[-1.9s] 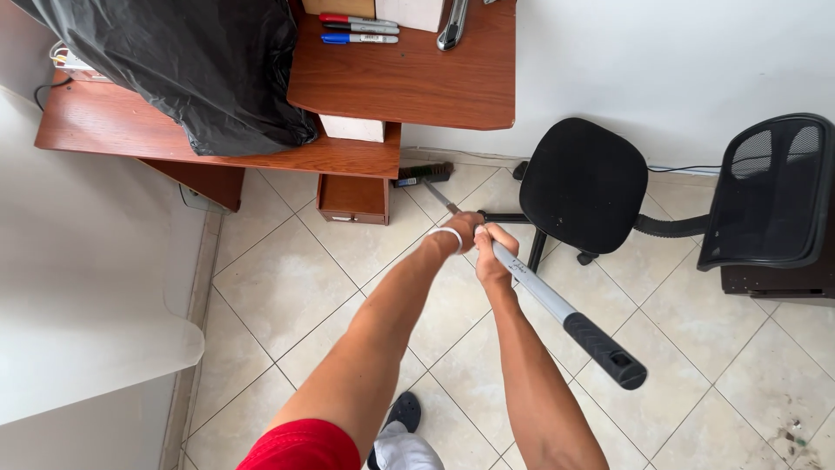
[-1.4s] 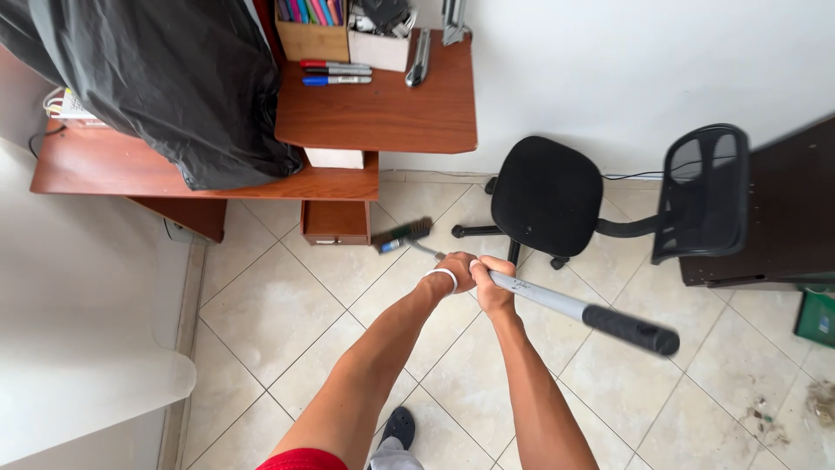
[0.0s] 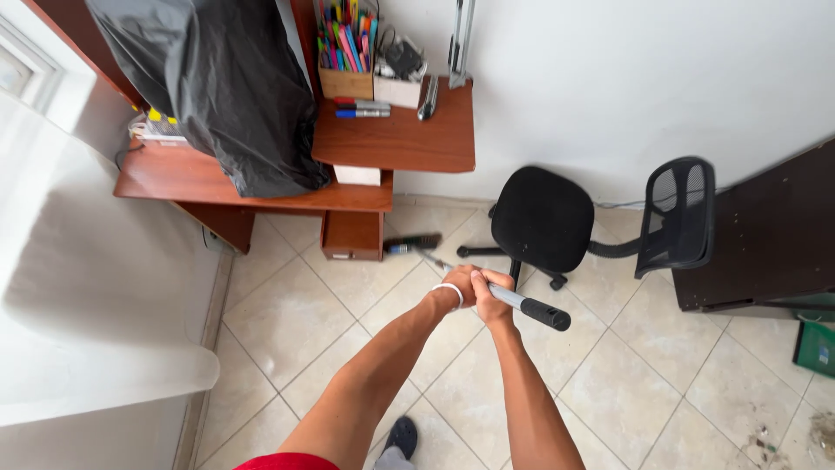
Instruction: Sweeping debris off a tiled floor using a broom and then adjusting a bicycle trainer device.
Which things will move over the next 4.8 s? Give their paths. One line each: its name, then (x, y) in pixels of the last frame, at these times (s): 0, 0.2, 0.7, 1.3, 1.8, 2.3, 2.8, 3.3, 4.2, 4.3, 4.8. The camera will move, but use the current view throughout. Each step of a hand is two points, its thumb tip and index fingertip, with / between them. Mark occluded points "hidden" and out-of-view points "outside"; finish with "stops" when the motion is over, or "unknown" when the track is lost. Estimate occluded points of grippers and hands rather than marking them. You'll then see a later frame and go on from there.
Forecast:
broom with grey handle: (457, 272) (460, 262) (463, 259) (456, 248) (464, 261) (451, 253) (456, 269) (446, 245) (405, 285) (396, 283) (394, 326)
left hand: (483, 289)/(483, 285) (486, 274)/(486, 269) (498, 259)/(489, 260) (483, 255)/(478, 248) (504, 278)/(496, 275) (493, 279)/(484, 276) (522, 269)/(508, 267) (488, 269)/(479, 264) (461, 299)/(453, 294) (461, 302)/(451, 296) (469, 322)/(459, 321)
right hand: (474, 272)/(475, 286) (473, 262)/(475, 276) (484, 240)/(488, 263) (497, 243)/(488, 265) (505, 273)/(502, 294) (492, 280)/(490, 294) (527, 260)/(524, 284) (483, 263)/(483, 281) (438, 294)/(442, 311) (435, 295)/(437, 312) (439, 306)/(444, 330)

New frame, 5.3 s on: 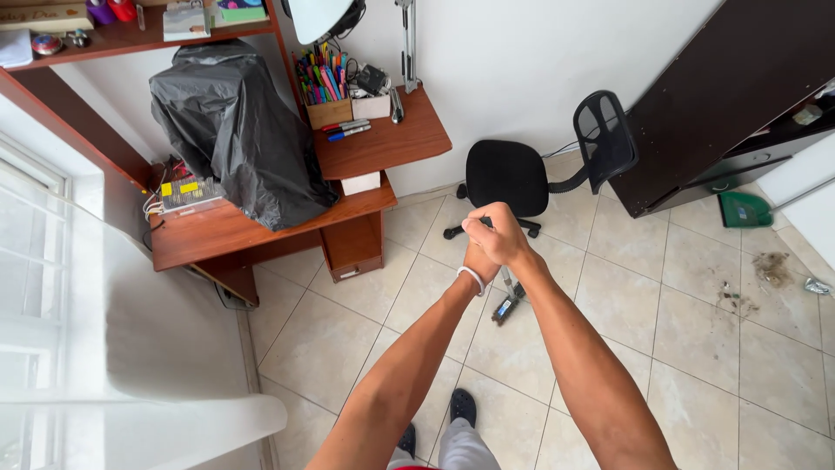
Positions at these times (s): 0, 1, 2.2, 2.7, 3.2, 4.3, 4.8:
broom with grey handle: (504, 272) (397, 288) (632, 272) (669, 275) (559, 269) (676, 282) (507, 287)
left hand: (508, 240)/(504, 233) (428, 286)/(427, 287) (666, 281)/(661, 283) (695, 280)/(690, 285) (583, 272)/(577, 268) (679, 289)/(675, 288) (533, 283)/(528, 287)
right hand: (468, 228)/(486, 241) (435, 272)/(449, 283) (732, 269)/(740, 282) (751, 261)/(763, 277) (597, 250)/(594, 263) (689, 275)/(698, 282) (539, 274)/(543, 284)

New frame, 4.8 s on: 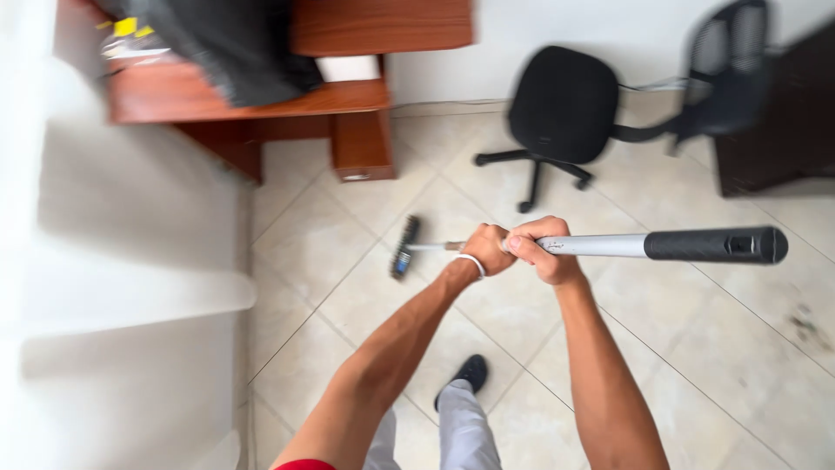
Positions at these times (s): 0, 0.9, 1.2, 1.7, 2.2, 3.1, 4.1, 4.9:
broom with grey handle: (480, 245) (540, 262) (625, 292) (491, 259) (254, 249) (490, 340) (367, 400) (369, 414)
left hand: (518, 248)/(513, 250) (587, 269)/(578, 270) (665, 292)/(653, 294) (518, 249)/(519, 245) (308, 248)/(304, 248) (523, 325)/(521, 326) (420, 371)/(416, 368) (411, 393)/(404, 396)
right hand: (515, 240)/(517, 254) (603, 267)/(606, 283) (679, 295)/(676, 309) (489, 256)/(502, 273) (258, 255)/(263, 266) (503, 346)/(521, 360) (376, 427)/(382, 433) (395, 430)/(408, 441)

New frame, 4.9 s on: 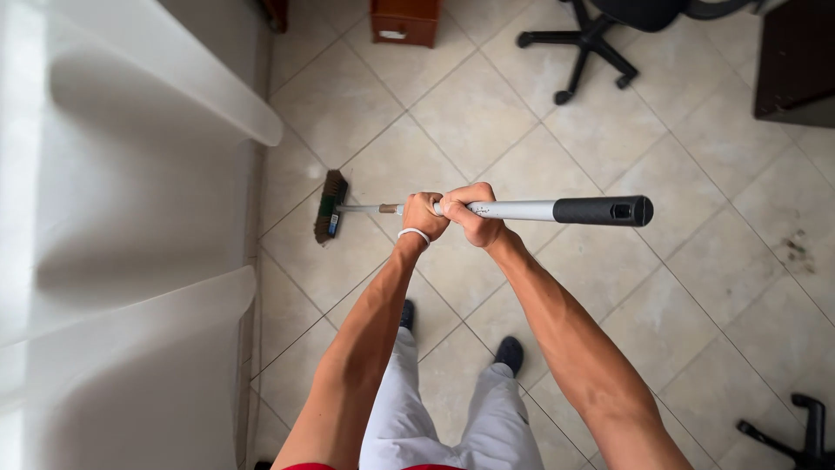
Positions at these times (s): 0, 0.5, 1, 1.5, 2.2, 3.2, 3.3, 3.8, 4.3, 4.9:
broom with grey handle: (415, 209) (654, 262) (659, 256) (649, 265) (828, 322) (769, 319) (742, 309) (824, 311) outside (830, 216)
left hand: (450, 208)/(441, 213) (677, 258)/(663, 260) (656, 254)/(656, 242) (656, 249)/(642, 251) (828, 316)/(813, 315) (751, 303)/(735, 299) (733, 294)/(715, 292) (817, 300)/(798, 300) outside (819, 216)/(803, 213)
right hand: (453, 205)/(463, 219) (708, 261)/(717, 275) (709, 258)/(715, 266) (713, 268)/(715, 277) outside outside (827, 329)/(833, 341) outside outside outside

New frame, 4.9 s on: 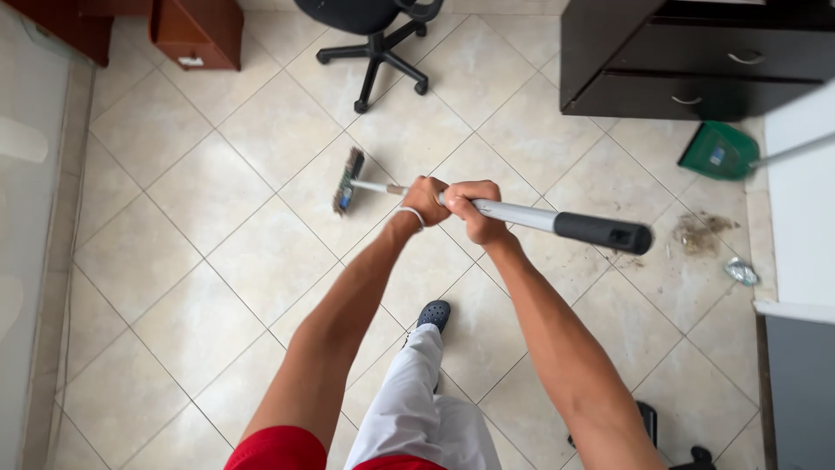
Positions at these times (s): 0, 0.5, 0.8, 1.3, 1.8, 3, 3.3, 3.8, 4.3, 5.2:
broom with grey handle: (417, 195) (514, 198) (627, 228) (641, 218) (571, 225) (410, 202) (541, 184) (624, 200) (649, 171) (568, 66)
left hand: (453, 200)/(448, 199) (543, 199)/(533, 196) (658, 226)/(648, 220) (641, 211)/(632, 214) (589, 220)/(578, 218) (451, 202)/(446, 204) (579, 176)/(569, 178) (636, 196)/(628, 196) (653, 171)/(654, 164) (599, 74)/(591, 76)
right hand: (454, 199)/(463, 213) (563, 187)/(568, 202) (687, 225)/(689, 239) (656, 216)/(669, 230) (609, 227)/(618, 236) (447, 201)/(451, 213) (584, 157)/(586, 176) (642, 187)/(653, 203) (655, 161)/(673, 180) (614, 37)/(612, 51)

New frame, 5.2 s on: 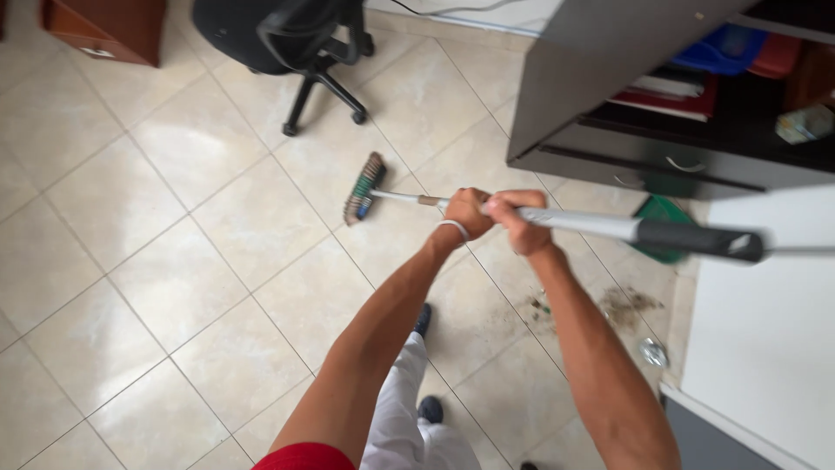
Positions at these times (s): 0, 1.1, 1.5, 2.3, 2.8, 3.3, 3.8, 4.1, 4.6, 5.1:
broom with grey handle: (459, 205) (354, 271) (362, 287) (451, 360) (70, 415) (71, 372) (280, 358) (320, 367) outside outside
left hand: (499, 212)/(494, 209) (394, 248)/(385, 249) (397, 263)/(389, 265) (470, 336)/(471, 320) (150, 370)/(149, 369) (141, 344)/(144, 341) (326, 323)/(326, 316) (361, 334)/(360, 330) (159, 418)/(163, 415) (77, 462)/(85, 455)
right hand: (494, 203)/(493, 215) (366, 274)/(383, 292) (370, 294)/(384, 309) (420, 392)/(443, 410) (32, 450)/(60, 451) (41, 400)/(66, 404) (222, 397)/(248, 401) (261, 410)/(287, 417) outside outside

